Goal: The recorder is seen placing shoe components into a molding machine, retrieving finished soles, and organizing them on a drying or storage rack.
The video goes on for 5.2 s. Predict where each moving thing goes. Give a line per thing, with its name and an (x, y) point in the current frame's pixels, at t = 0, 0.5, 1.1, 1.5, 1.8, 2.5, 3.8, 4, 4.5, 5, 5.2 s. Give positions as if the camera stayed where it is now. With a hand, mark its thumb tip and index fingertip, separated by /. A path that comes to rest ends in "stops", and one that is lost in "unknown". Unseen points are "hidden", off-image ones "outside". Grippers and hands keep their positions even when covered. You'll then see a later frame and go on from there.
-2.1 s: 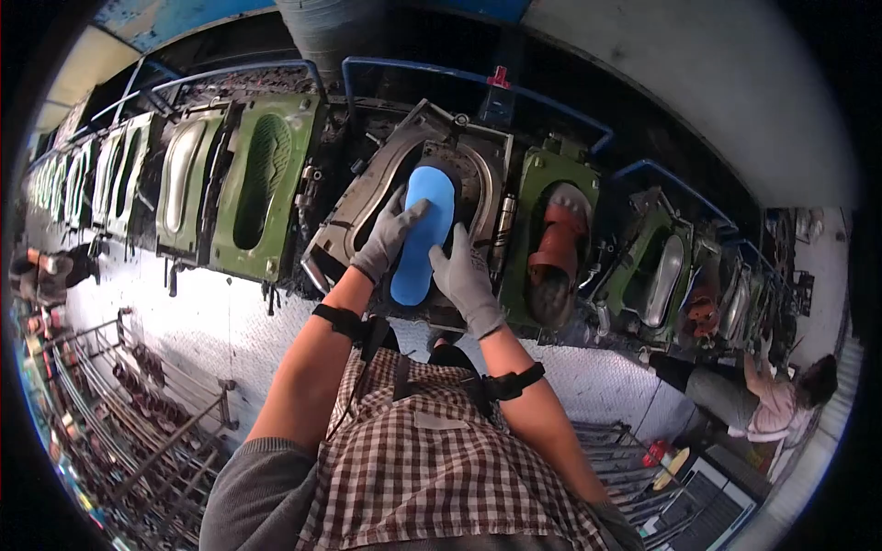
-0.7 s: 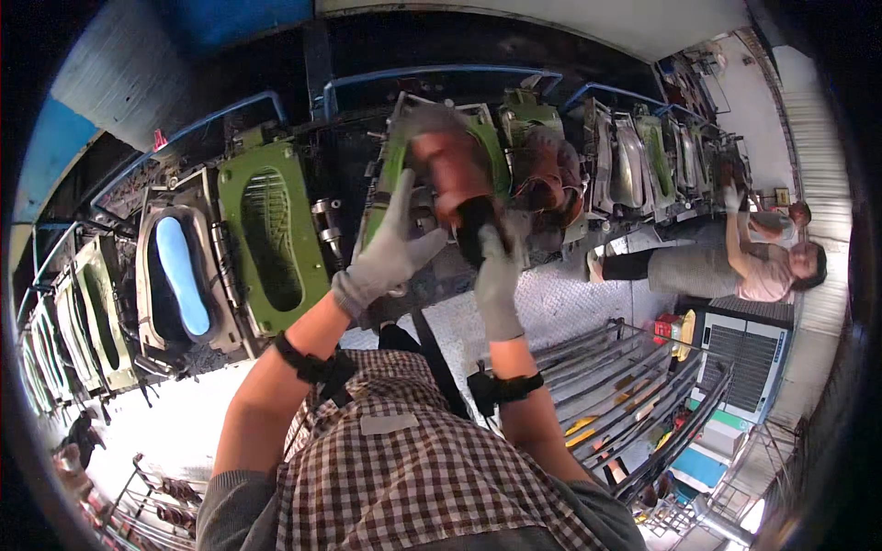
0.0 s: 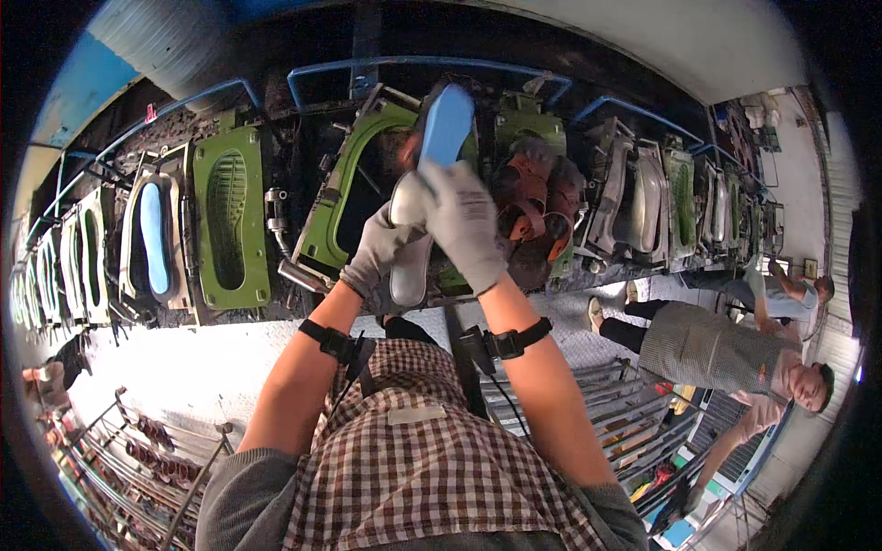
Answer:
brown sandal with blue sole: (441, 135) (391, 210) (401, 223) (421, 189) (418, 190) (428, 190) stops
brown sandal with blue sole: (524, 190) (524, 190) (524, 190) (524, 190) (524, 190) (611, 186) (662, 167) (646, 202) (645, 227) (637, 228) (641, 208)
brown sandal with blue sole: (558, 214) (558, 214) (558, 214) (558, 214) (558, 214) (694, 212) (702, 216) stops
silver metal shoe last: (645, 200) (645, 200) (645, 200) (645, 200) (645, 200) (645, 200) (634, 232) (628, 258) hidden hidden hidden
left hand: (422, 221)/(416, 203) (420, 292)/(417, 270) (398, 203)/(387, 177) (412, 167)/(393, 145) (427, 202)/(392, 166) (593, 202)/(587, 185) (625, 228)/(622, 224) (609, 236)/(620, 241) (614, 222)/(604, 217) (629, 207)/(608, 183) (632, 183)/(609, 162)
right hand: (432, 195)/(427, 166) (409, 286)/(402, 263) (422, 230)/(441, 203) (443, 192)/(456, 164) (497, 235)/(518, 204) (697, 230)/(713, 224) (650, 201)/(650, 193) (640, 237)/(637, 231) (641, 264)/(639, 255) (631, 234)/(633, 226) (640, 211)/(647, 198)

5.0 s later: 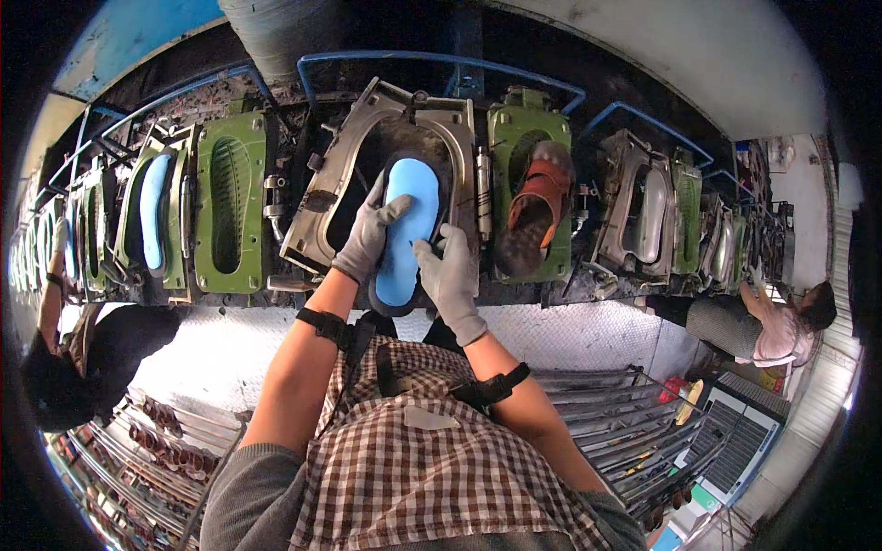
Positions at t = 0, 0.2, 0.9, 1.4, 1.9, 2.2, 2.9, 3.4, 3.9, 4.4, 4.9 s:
brown sandal with blue sole: (405, 231) (423, 200) (424, 180) (409, 188) stops
brown sandal with blue sole: (535, 207) (535, 207) (545, 211) (644, 213) (694, 225) (693, 196) (663, 240) (665, 233) (669, 213) (662, 208) (670, 283)
silver metal shoe last: (650, 216) (650, 216) (650, 216) (650, 216) (635, 211) (634, 241) hidden hidden hidden hidden hidden
left hand: (408, 200)/(397, 169) (426, 165)/(408, 139) (435, 264)/(426, 260) (619, 241)/(610, 194) (644, 206)/(633, 204) (637, 232)/(626, 221) (639, 264)/(630, 252) (646, 214)/(626, 187) (631, 231)/(606, 204) (590, 317)/(561, 307) (463, 461)/(455, 460)
right hand: (420, 240)/(441, 229) (440, 206)/(457, 185) (549, 247)/(554, 243) (631, 263)/(646, 242) (694, 247)/(693, 238) (666, 224)/(668, 211) (651, 251)/(654, 234) (643, 237)/(653, 219) (659, 219)/(665, 202) (644, 216)/(642, 197) (507, 371)/(494, 371)

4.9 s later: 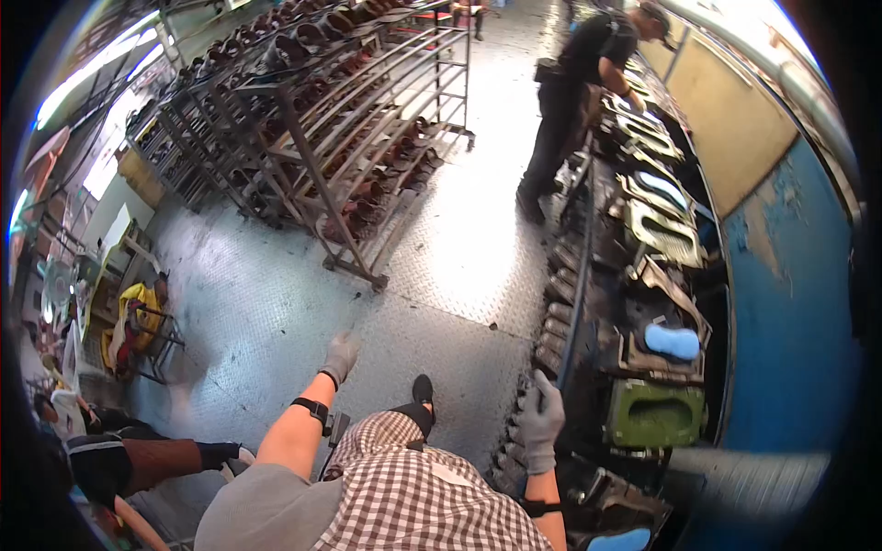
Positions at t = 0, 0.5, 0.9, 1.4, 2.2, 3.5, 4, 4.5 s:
brown sandal with blue sole: hidden hidden hidden hidden (409, 206) (519, 337) (539, 537) outside
brown sandal with blue sole: hidden hidden hidden hidden hidden hidden (510, 543) outside
brown sandal with blue sole: hidden hidden hidden hidden (433, 183) (533, 467) outside outside
brown sandal with blue sole: hidden hidden hidden hidden (449, 174) (519, 504) outside outside
left hand: (366, 333)/(356, 328) (377, 263)/(369, 265) (404, 221)/(394, 227) (416, 163)/(402, 174) (391, 203)/(391, 203) (525, 317)/(540, 313) (540, 531)/(558, 526) outside
right hand: (539, 392)/(543, 379) (439, 236)/(443, 228) (439, 187)/(444, 181) (433, 148)/(437, 136) (436, 178)/(440, 181) (507, 485)/(525, 500) outside outside

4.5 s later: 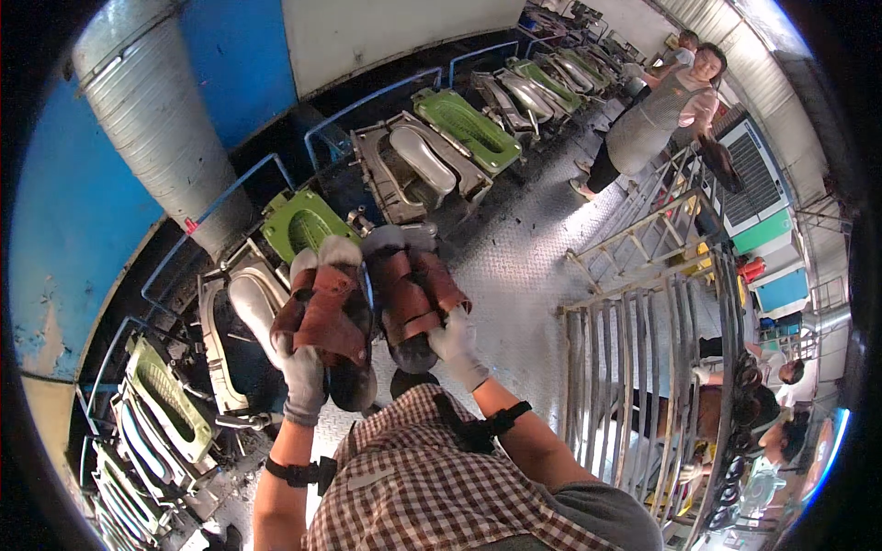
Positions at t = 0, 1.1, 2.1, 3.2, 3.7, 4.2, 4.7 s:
brown sandal with blue sole: (306, 320) (389, 171) (229, 278) (276, 339) (270, 329) (264, 332) (261, 316)
brown sandal with blue sole: (342, 320) (448, 150) (448, 150) (448, 150) (448, 150) (448, 150) (462, 161)
brown sandal with blue sole: (400, 300) (476, 136) stops
brown sandal with blue sole: (438, 282) (497, 127) stops
silver metal shoe last: (256, 311) (256, 311) (273, 340) hidden hidden hidden hidden
left hand: (304, 336)/(294, 318) (417, 179)/(416, 185) (254, 336)/(262, 330) (256, 320)/(252, 313) (260, 307)/(247, 299) (262, 343)/(246, 345) (415, 179)/(396, 177)
right hand: (428, 315)/(440, 293) (428, 212)/(423, 200) (268, 291)/(246, 269) (287, 341)/(288, 325) (285, 319)/(281, 303) (366, 241)/(365, 225) (478, 173)/(482, 174)

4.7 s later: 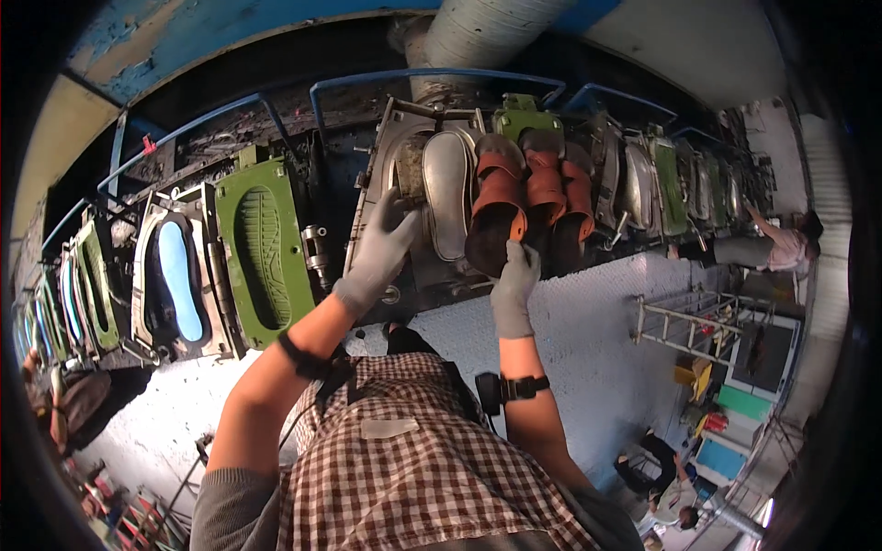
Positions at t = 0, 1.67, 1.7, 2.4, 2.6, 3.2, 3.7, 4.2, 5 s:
brown sandal with blue sole: (496, 204) (439, 220) (442, 216) (425, 178) stops
brown sandal with blue sole: (543, 193) (543, 193) (543, 193) (526, 187) (521, 176) (583, 164) (619, 162) (645, 154) (608, 185)
brown sandal with blue sole: (575, 204) (575, 204) (575, 204) (575, 204) (560, 187) (619, 175) (650, 169) stops
silver metal shoe last: (638, 186) (638, 186) (638, 186) (638, 186) (638, 186) (638, 186) (638, 186) (611, 171) hidden
left hand: (406, 213)/(391, 190) (436, 197)/(404, 176) (438, 192)/(407, 170) (521, 213)/(503, 171) (520, 192)/(501, 171) (581, 188)/(563, 172) (619, 190)/(604, 171) (595, 154)/(589, 160) (592, 193)/(580, 175)
right hand: (504, 235)/(510, 235) (448, 227)/(455, 201) (452, 221)/(459, 195) (550, 192)/(575, 161) (539, 154)/(530, 144) (616, 155)/(617, 146) (638, 195)/(637, 182) (656, 172)/(653, 162) (619, 195)/(618, 177)

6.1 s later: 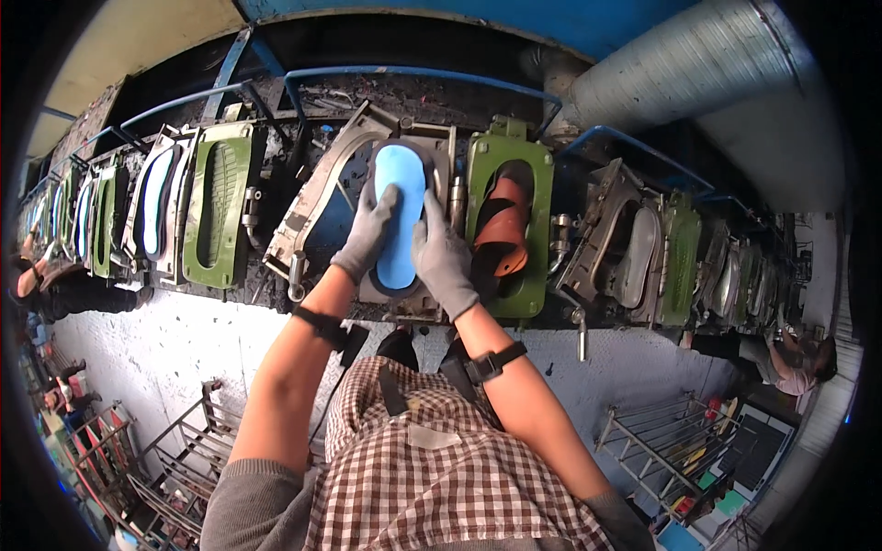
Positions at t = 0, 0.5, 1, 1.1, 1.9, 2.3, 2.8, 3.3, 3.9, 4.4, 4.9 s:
brown sandal with blue sole: (502, 231) (537, 224) (684, 271) (680, 263) (634, 284) (615, 281) (643, 258) (645, 255) (645, 255) (645, 255) hidden
left hand: (398, 202)/(378, 176) (528, 247)/(532, 212) (634, 265)/(619, 236) (633, 247)/(620, 232) (615, 332)/(618, 315) (621, 263)/(603, 245) (643, 237)/(621, 214) (552, 397)/(532, 386) outside outside outside
right hand: (419, 228)/(429, 197) (562, 289)/(585, 266) (684, 296)/(685, 288) (686, 288)/(686, 279) (635, 315)/(635, 300) (618, 282)/(619, 268) (650, 256)/(656, 236) (622, 293)/(615, 274) (377, 441)/(354, 440) (206, 385)/(196, 378) (158, 533)/(147, 527)

